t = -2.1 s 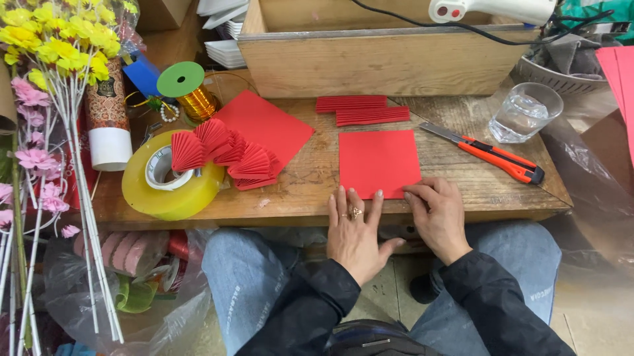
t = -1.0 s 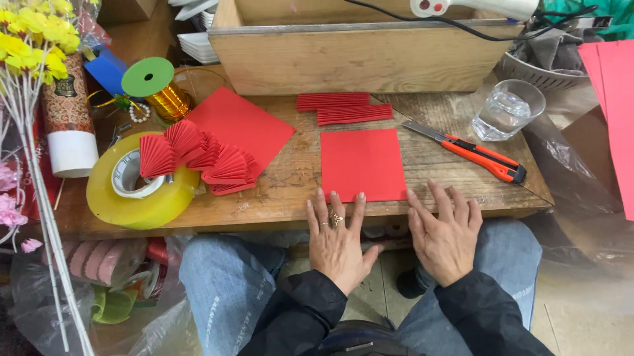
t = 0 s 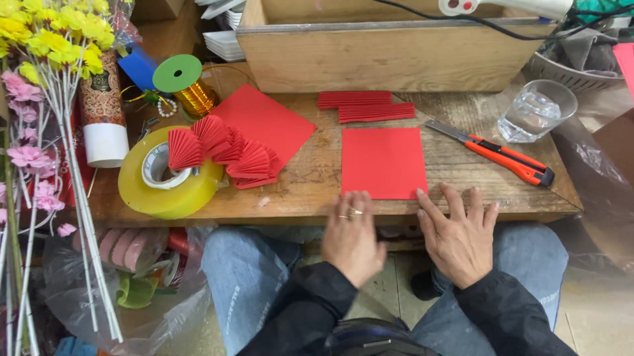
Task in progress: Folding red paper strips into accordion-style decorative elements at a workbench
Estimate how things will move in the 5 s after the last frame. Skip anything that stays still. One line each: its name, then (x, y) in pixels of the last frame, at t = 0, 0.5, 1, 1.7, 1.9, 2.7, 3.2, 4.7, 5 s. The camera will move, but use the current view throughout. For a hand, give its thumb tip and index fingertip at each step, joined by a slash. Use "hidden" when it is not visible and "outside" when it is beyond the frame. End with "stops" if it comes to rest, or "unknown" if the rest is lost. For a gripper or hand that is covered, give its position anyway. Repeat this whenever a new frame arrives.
red paper sheet with accordion pleats: (383, 164) (364, 179) (355, 177) (366, 174) (367, 173) (368, 164) (368, 165) (371, 170) (370, 171)
left hand: (382, 249)/(367, 196) (355, 231)/(355, 235) (370, 183)/(362, 166) (349, 212)/(357, 198) (348, 209)/(356, 199) (355, 198)/(355, 196) (355, 200)/(356, 199) (370, 252)/(357, 195) (350, 245)/(326, 196)
right hand: (421, 215)/(418, 195) (410, 229)/(401, 205) (411, 195)/(426, 183) (401, 215)/(400, 205) (391, 215)/(389, 204) (393, 191)/(395, 186) (394, 194)/(395, 189) (409, 217)/(405, 196) (409, 217)/(405, 195)

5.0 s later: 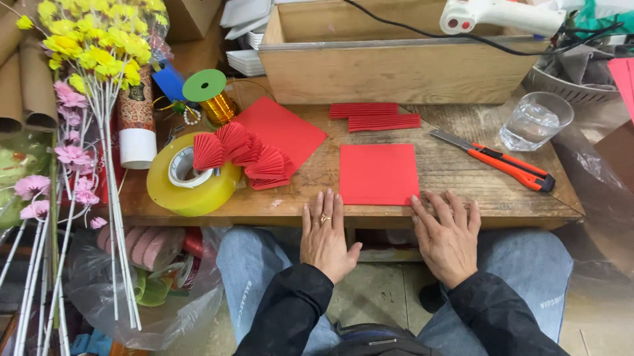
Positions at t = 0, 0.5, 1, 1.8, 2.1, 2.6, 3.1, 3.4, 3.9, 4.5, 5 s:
red paper sheet with accordion pleats: (378, 175) (367, 194) (376, 184) (378, 177) (379, 175) (381, 173) (381, 173) (381, 173) (381, 173) (382, 174) (357, 194)
left hand: (359, 246)/(337, 198) (365, 213)/(374, 224) (380, 208)/(385, 186) (361, 212)/(373, 203) (361, 201)/(369, 199) (368, 201)/(369, 200) (370, 202)/(373, 200) (375, 227)/(371, 197) (374, 234)/(370, 198) (361, 235)/(353, 198) (350, 221)/(355, 230)
right hand: (416, 219)/(412, 198) (420, 232)/(412, 215) (413, 210)/(403, 203) (402, 206)/(401, 203) (401, 196)/(403, 194) (404, 195)/(407, 190) (403, 196)/(407, 194) (390, 211)/(388, 194) (423, 217)/(419, 196) (424, 216)/(421, 196) (412, 229)/(402, 208)

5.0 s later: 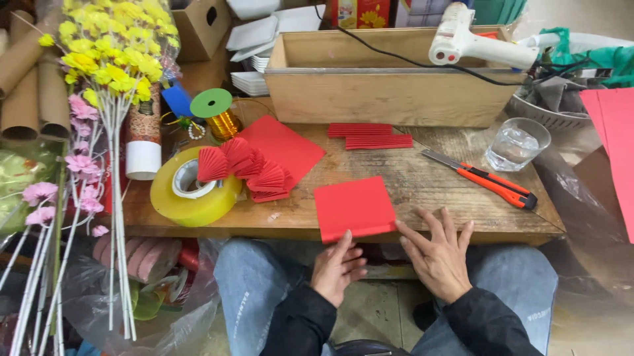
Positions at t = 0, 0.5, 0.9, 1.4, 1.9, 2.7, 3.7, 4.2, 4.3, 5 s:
red paper sheet with accordion pleats: (355, 209) (364, 187) (381, 200) (379, 198) (380, 194) (381, 192) (382, 194) (375, 197) (372, 203) (381, 201)
left hand: (348, 234)/(352, 244) (370, 215)/(366, 181) (373, 227)/(375, 212) (368, 224)/(374, 221) (367, 217)/(373, 214) (383, 244)/(373, 208) (394, 271)/(384, 214) (363, 261)/(344, 212) (367, 257)/(342, 216) (358, 219)/(352, 210)
right hand: (406, 242)/(397, 223) (409, 229)/(408, 207) (419, 225)/(414, 214) (403, 224)/(404, 221) (402, 213)/(404, 210) (397, 220)/(396, 214) (414, 228)/(412, 213) (418, 228)/(414, 214) (420, 225)/(415, 214) (426, 231)/(426, 212)

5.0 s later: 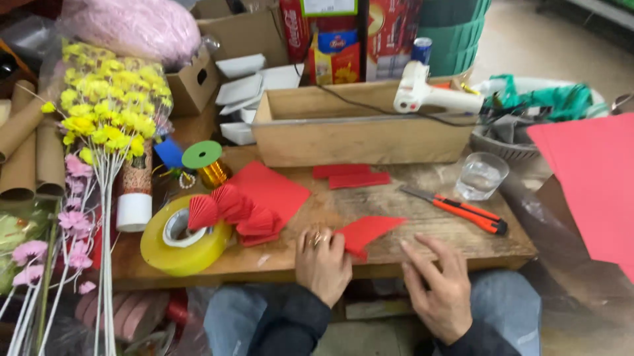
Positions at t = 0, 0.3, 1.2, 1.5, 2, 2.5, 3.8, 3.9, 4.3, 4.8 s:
red paper sheet with accordion pleats: (365, 235) (366, 239) (359, 231) (358, 231) (359, 230) (359, 231) (360, 231) (360, 231) (343, 251) (347, 232)
left hand: (344, 254)/(338, 246) (351, 252)/(347, 248) (349, 257)/(352, 255) (348, 251)/(354, 249) (351, 255)/(354, 248) (352, 257)/(355, 251) (344, 298)/(340, 245) (333, 298)/(325, 244) (342, 272)/(345, 278) (354, 248)/(348, 223)
right hand: (407, 261)/(405, 243) (378, 270)/(380, 249) (379, 255)/(379, 252) (378, 246)/(378, 242) (378, 245)/(378, 241) (379, 249)/(378, 244) (398, 259)/(394, 241) (399, 259)/(395, 242) (392, 273)/(382, 254) (382, 263)/(378, 241)

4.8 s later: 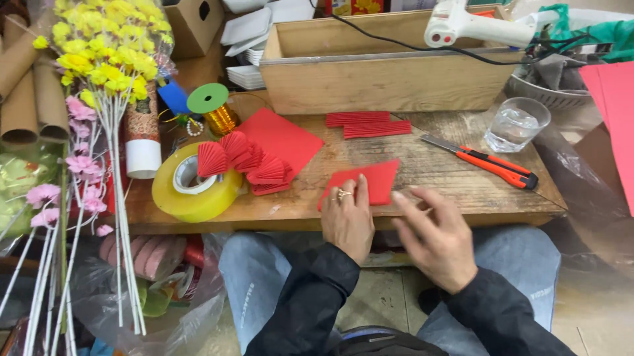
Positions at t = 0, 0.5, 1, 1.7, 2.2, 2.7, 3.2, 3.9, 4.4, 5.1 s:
red paper sheet with accordion pleats: (361, 185) (372, 190) (373, 187) (374, 186) (374, 185) (373, 187) (375, 186) (352, 187) (387, 184) (361, 194)
left hand: (368, 202)/(362, 176) (367, 213)/(366, 200) (361, 203)/(366, 200) (362, 205)/(365, 201) (362, 219)/(364, 197) (408, 247)/(395, 200) (398, 256)/(398, 200) (355, 251)/(347, 200) (344, 242)/(348, 190) (355, 216)/(353, 228)
right hand: (397, 218)/(394, 195) (400, 214)/(398, 200) (393, 201)/(394, 199) (393, 200)/(393, 196) (370, 216)/(369, 200) (412, 213)/(410, 199) (403, 217)/(404, 197) (391, 217)/(393, 197) (391, 222)/(389, 198) (387, 235)/(384, 213)

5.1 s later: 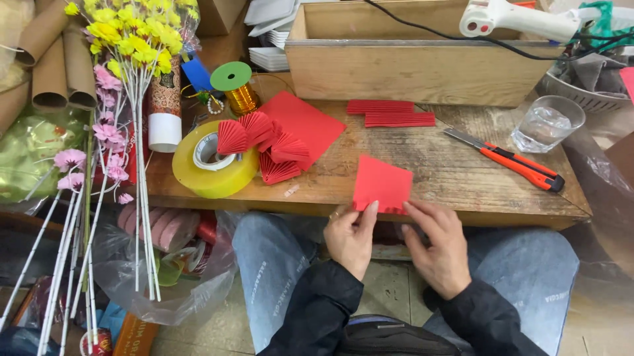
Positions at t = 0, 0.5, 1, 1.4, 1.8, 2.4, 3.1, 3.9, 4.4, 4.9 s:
left hand: (374, 206)/(371, 218) (392, 199)/(390, 186) (385, 203)/(384, 197) (369, 198)/(375, 195) (373, 196)/(376, 189) (375, 196)/(377, 192) (378, 203)/(377, 185) (397, 236)/(383, 189) (373, 229)/(347, 192) (376, 204)/(370, 208)
right hand: (405, 228)/(405, 205) (410, 202)/(402, 194) (408, 203)/(405, 196) (408, 200)/(407, 195) (407, 191)/(405, 185) (407, 195)/(407, 190) (411, 207)/(407, 190) (422, 207)/(417, 190) (426, 207)/(420, 192) (420, 224)/(416, 206)

